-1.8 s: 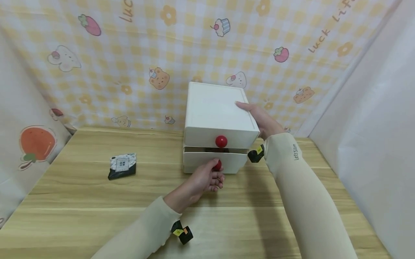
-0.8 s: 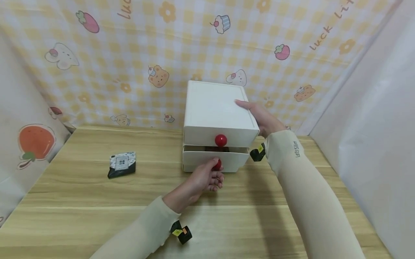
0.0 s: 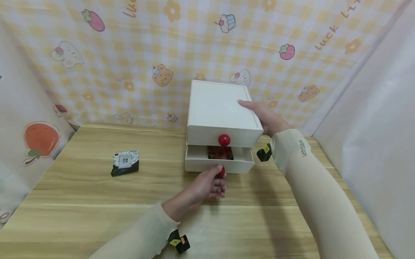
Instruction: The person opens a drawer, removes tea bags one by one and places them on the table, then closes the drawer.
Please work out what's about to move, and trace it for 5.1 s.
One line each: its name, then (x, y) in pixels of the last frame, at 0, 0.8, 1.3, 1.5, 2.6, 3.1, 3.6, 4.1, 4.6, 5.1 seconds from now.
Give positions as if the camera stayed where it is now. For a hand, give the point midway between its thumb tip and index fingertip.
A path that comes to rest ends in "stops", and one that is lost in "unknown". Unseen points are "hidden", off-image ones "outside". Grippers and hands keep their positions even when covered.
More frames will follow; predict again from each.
white drawer with red knob: (219, 160) (219, 167) (219, 172) (220, 174) (220, 178) stops
red and black tea bag: (220, 153) (220, 153) (220, 153) (220, 153) (220, 153) (220, 153) (220, 153) (220, 153) (217, 185) (219, 184)
left hand: (223, 173) (224, 186) (224, 195) (224, 201) (225, 224) (221, 228) (214, 185) (213, 173) stops

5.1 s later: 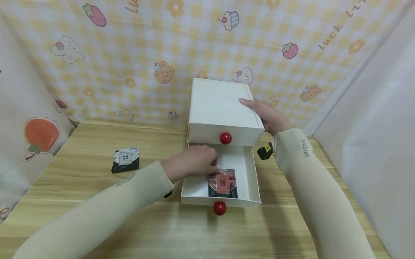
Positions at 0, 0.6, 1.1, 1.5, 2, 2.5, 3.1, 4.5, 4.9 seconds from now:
red and black tea bag: (222, 183) (227, 184) (228, 186) (225, 181) (216, 168) (191, 163) (166, 153) (156, 154) (154, 153)
left hand: (213, 173) (218, 176) (221, 181) (218, 172) (208, 159) (181, 152) (155, 144) (150, 147) (148, 148)

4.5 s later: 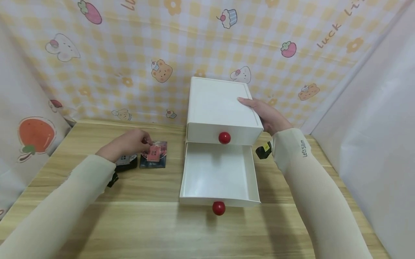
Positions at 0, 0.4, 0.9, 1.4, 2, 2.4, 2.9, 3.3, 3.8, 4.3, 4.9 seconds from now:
red and black tea bag: (154, 155) (152, 153) (148, 154) (143, 154) stops
left hand: (148, 147) (146, 148) (142, 149) (137, 148) (135, 145) (141, 141) (159, 157) (166, 189) (174, 220) (191, 236) (207, 235)

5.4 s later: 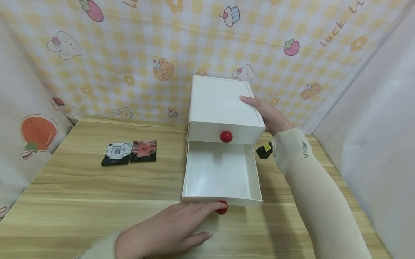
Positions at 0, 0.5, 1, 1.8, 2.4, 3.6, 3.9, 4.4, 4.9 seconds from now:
white drawer with red knob: (222, 175) (223, 175) (222, 169) (222, 164) (221, 159) (220, 151) stops
left hand: (217, 224) (220, 218) (221, 202) (225, 182) (224, 172) (221, 157) (220, 156) (216, 159) (208, 170)

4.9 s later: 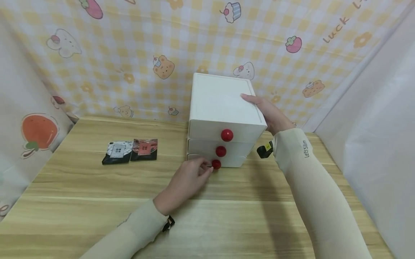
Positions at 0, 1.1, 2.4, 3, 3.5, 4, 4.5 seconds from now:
white drawer with red knob: (218, 161) (218, 161) (218, 161) (219, 160) (217, 165) (218, 169) (218, 173)
left hand: (209, 169) (214, 173) (215, 173) (214, 173) (214, 181) (215, 189) (215, 199)

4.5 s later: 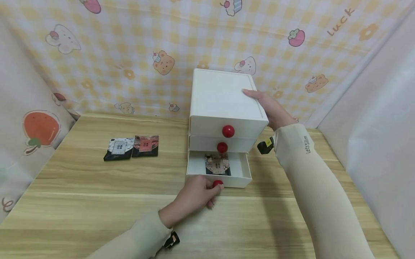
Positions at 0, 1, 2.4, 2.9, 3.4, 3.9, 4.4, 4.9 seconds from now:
beige and black tea bag: (218, 165) (218, 165) (218, 165) (218, 165) (218, 165) (220, 180) (223, 181) (225, 182)
left hand: (216, 196) (219, 213) (216, 208) (211, 183) (214, 178) (211, 176) (212, 178) (217, 181)

